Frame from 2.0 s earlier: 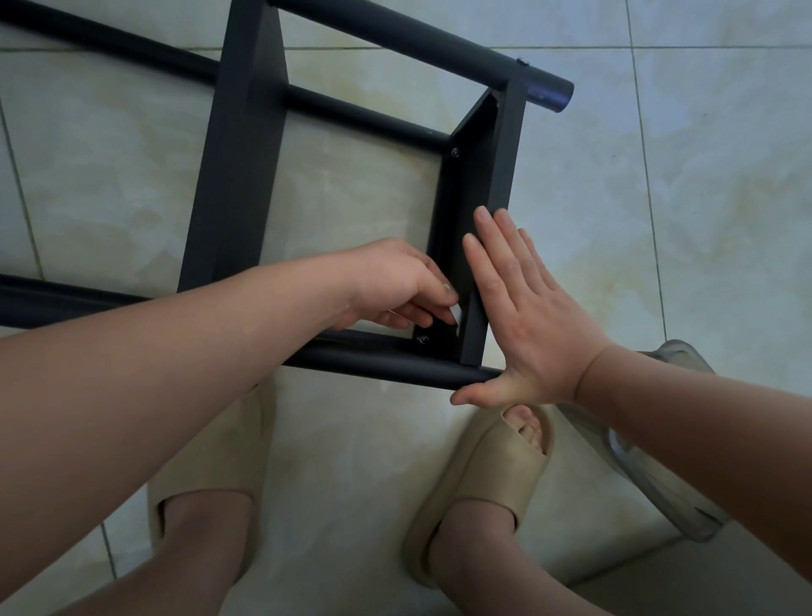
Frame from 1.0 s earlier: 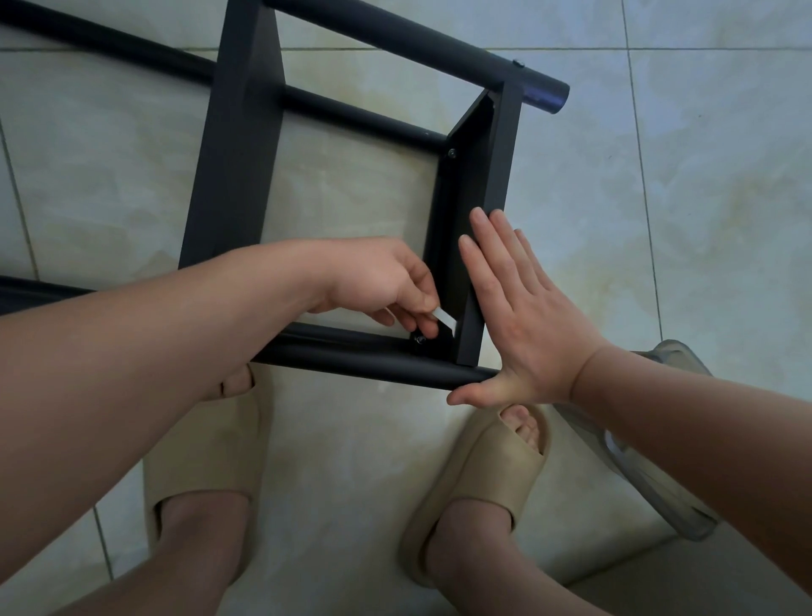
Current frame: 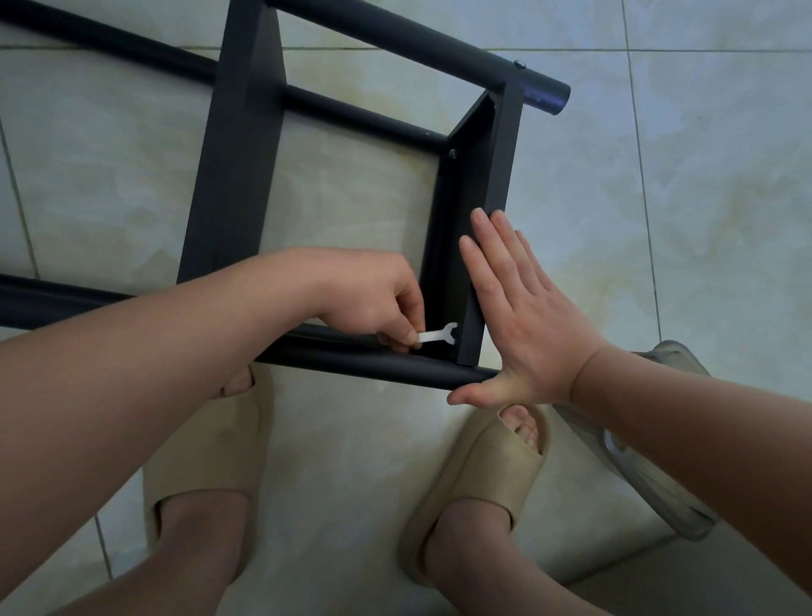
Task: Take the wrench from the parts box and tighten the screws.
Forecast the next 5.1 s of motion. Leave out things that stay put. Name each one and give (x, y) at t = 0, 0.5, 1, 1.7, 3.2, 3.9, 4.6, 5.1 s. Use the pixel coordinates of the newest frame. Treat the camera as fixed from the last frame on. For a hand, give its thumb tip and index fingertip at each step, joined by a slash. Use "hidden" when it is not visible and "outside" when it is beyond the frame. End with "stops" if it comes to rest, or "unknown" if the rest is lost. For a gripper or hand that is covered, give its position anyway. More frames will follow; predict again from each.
small silver wrench: (434, 335) (445, 321) (449, 303) (451, 303) (443, 318) (437, 337) (436, 322) (451, 310)
left hand: (418, 339)/(418, 346) (443, 305)/(449, 308) (447, 288)/(448, 284) (447, 282)/(451, 284) (431, 303)/(434, 317) (422, 340)/(419, 347) (425, 307)/(432, 307) (460, 291)/(453, 291)

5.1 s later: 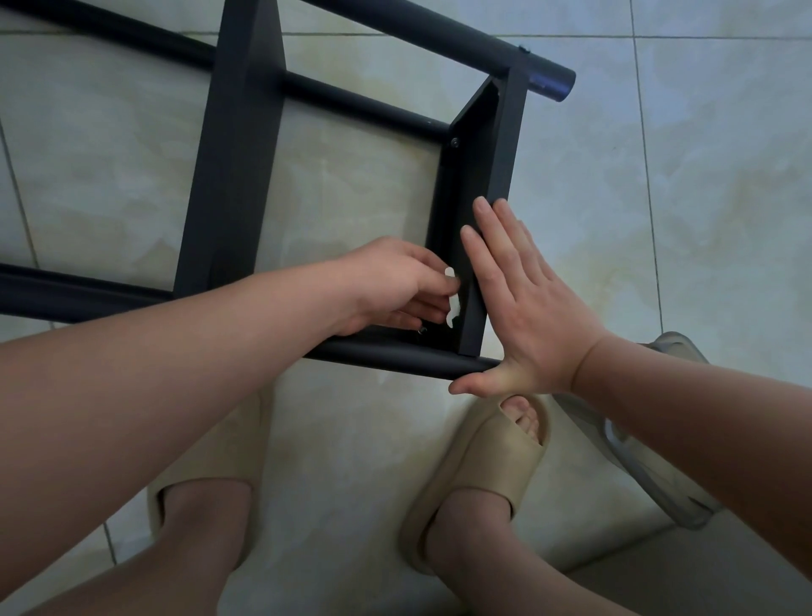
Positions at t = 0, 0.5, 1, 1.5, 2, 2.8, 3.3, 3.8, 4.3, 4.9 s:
small silver wrench: (453, 300) (457, 285) (458, 287) (454, 296) (445, 306) (441, 331) (436, 321) (452, 295) stops
left hand: (462, 281)/(455, 281) (461, 280)/(461, 278) (456, 267)/(459, 276) (451, 278)/(452, 291) (431, 292)/(435, 305) (426, 338)/(420, 345) (427, 303)/(435, 303) (448, 276)/(452, 278) (454, 266)/(457, 276) (456, 272)/(457, 285)

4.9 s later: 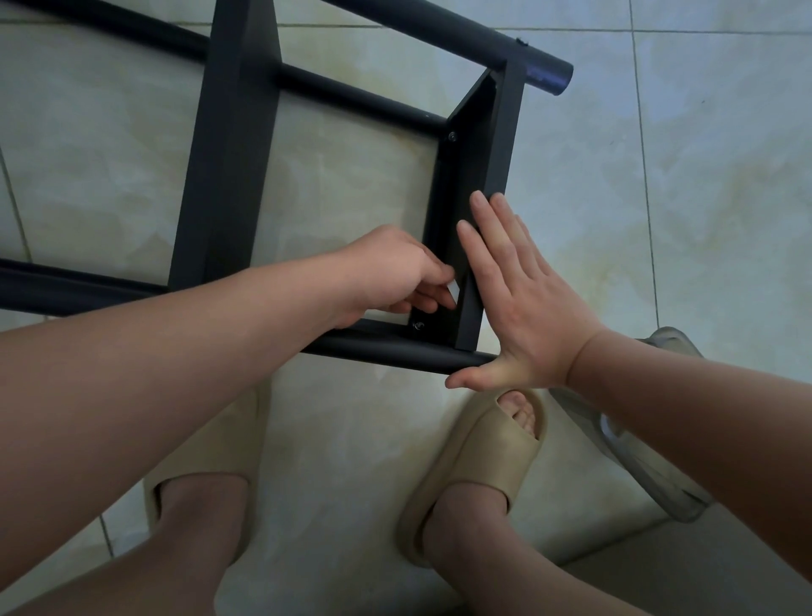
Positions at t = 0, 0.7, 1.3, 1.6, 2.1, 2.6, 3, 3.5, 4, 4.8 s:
small silver wrench: (453, 290) (448, 293) (439, 304) (435, 309) (434, 321) (390, 307) (443, 38) outside (505, 64) outside
black three-tier shelf rack: (230, 140) (231, 140) (231, 141) (231, 141) (230, 140) (221, 131) (207, 165) (233, 174) (88, 254) outside
left hand: (453, 267)/(454, 280) (444, 275)/(448, 290) (423, 291)/(431, 307) (418, 302)/(425, 316) (418, 319)/(420, 332) (367, 308)/(363, 318) (391, 32)/(398, 49) outside (406, 69)/(417, 74) outside
right hand: (436, 364)/(465, 218) (436, 364)/(465, 218) (435, 364)/(464, 218) (434, 366)/(465, 218) (434, 364)/(465, 218) (436, 375)/(462, 218) (457, 207)/(490, 52) (473, 137)/(506, 41) (602, 312)/(690, 246) outside

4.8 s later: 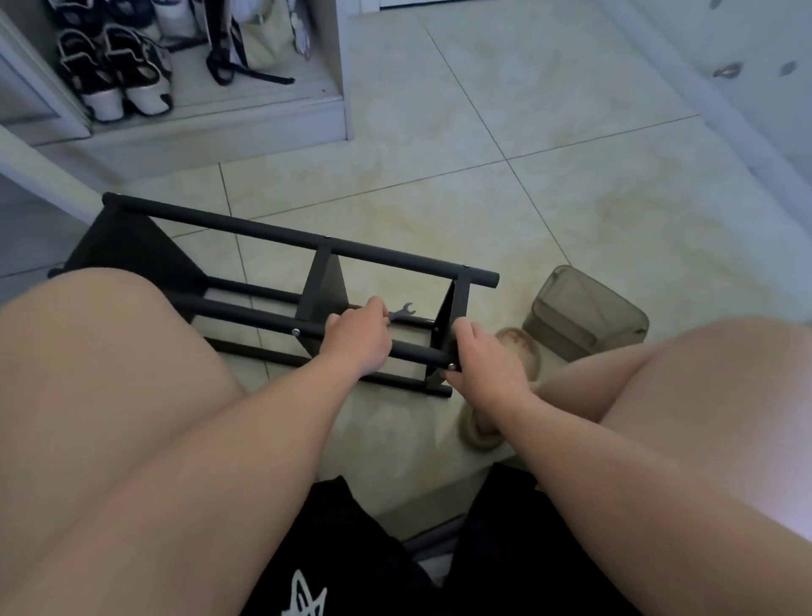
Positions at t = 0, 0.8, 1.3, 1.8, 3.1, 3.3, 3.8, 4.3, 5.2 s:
small silver wrench: (398, 314) (399, 368) (419, 372) (440, 376) (443, 372) (443, 373) (442, 374) (442, 373) (434, 382)
black three-tier shelf rack: (320, 298) (316, 327) (319, 326) stops
left hand: (374, 319)/(383, 319) (375, 366)/(373, 372) (407, 385)/(417, 387) (442, 363)/(441, 363) (438, 364)/(435, 368) (438, 365)/(436, 369) (436, 364)/(433, 371) (434, 364)/(434, 372) (420, 373)/(424, 382)
right hand: (445, 369)/(456, 340) (425, 439)/(457, 317) stops

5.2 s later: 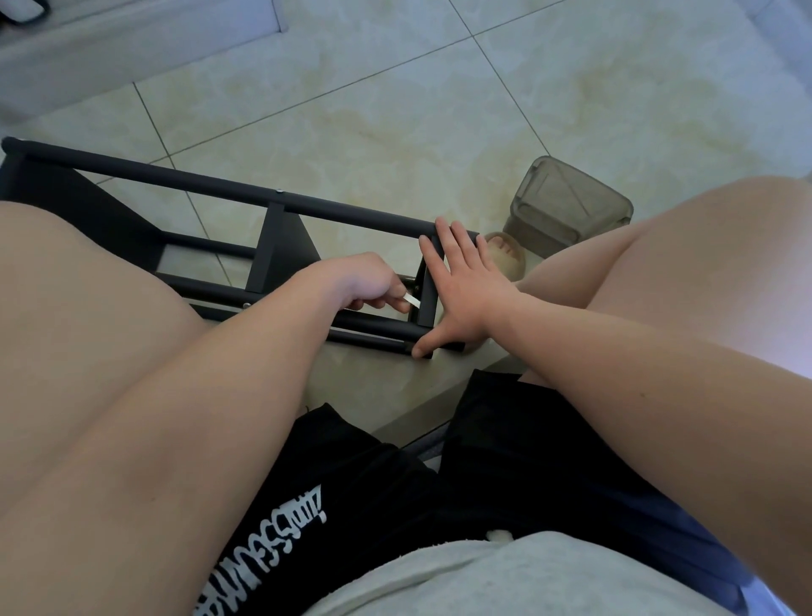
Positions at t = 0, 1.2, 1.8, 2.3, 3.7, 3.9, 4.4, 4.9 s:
small silver wrench: (411, 300) (406, 307) (413, 290) (419, 283) (413, 297) (411, 300) (409, 308) (408, 306)
left hand: (395, 292)/(401, 301) (389, 302)/(397, 306) (410, 273)/(411, 278) (413, 269)/(416, 273) (399, 285)/(408, 293) (396, 290)/(406, 302) (391, 305)/(399, 313) (389, 305)/(397, 307)

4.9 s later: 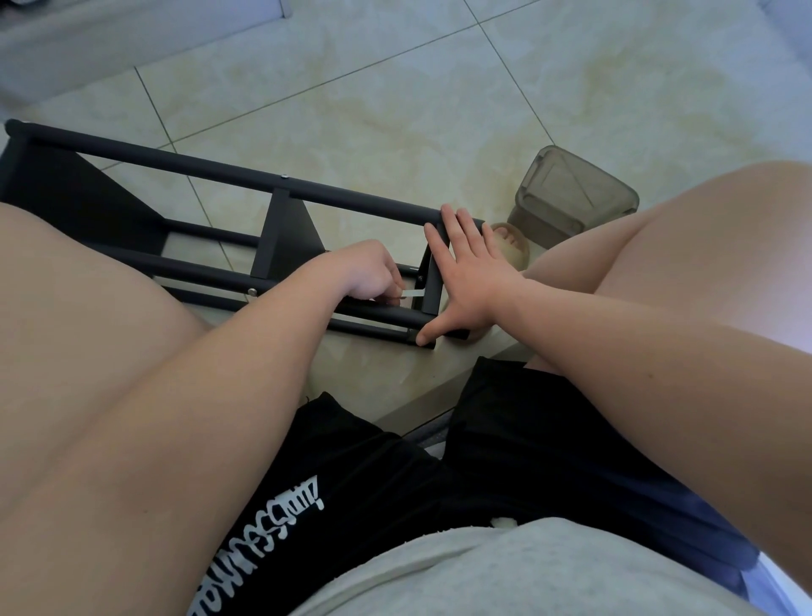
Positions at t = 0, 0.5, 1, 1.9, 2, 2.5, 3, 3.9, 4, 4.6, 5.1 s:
small silver wrench: (412, 293) (417, 279) (423, 266) (423, 277) (424, 278) (424, 278) (423, 275) (419, 282) (419, 282) (415, 288) (413, 293)
left hand: (394, 292)/(402, 295) (414, 271)/(416, 275) (415, 255)/(422, 258) (418, 268)/(422, 276) (417, 268)/(422, 276) (422, 268)/(423, 277) (419, 260)/(423, 266) (416, 267)/(418, 274) (416, 267)/(418, 274) (405, 279)/(409, 286) (403, 293)/(405, 300)

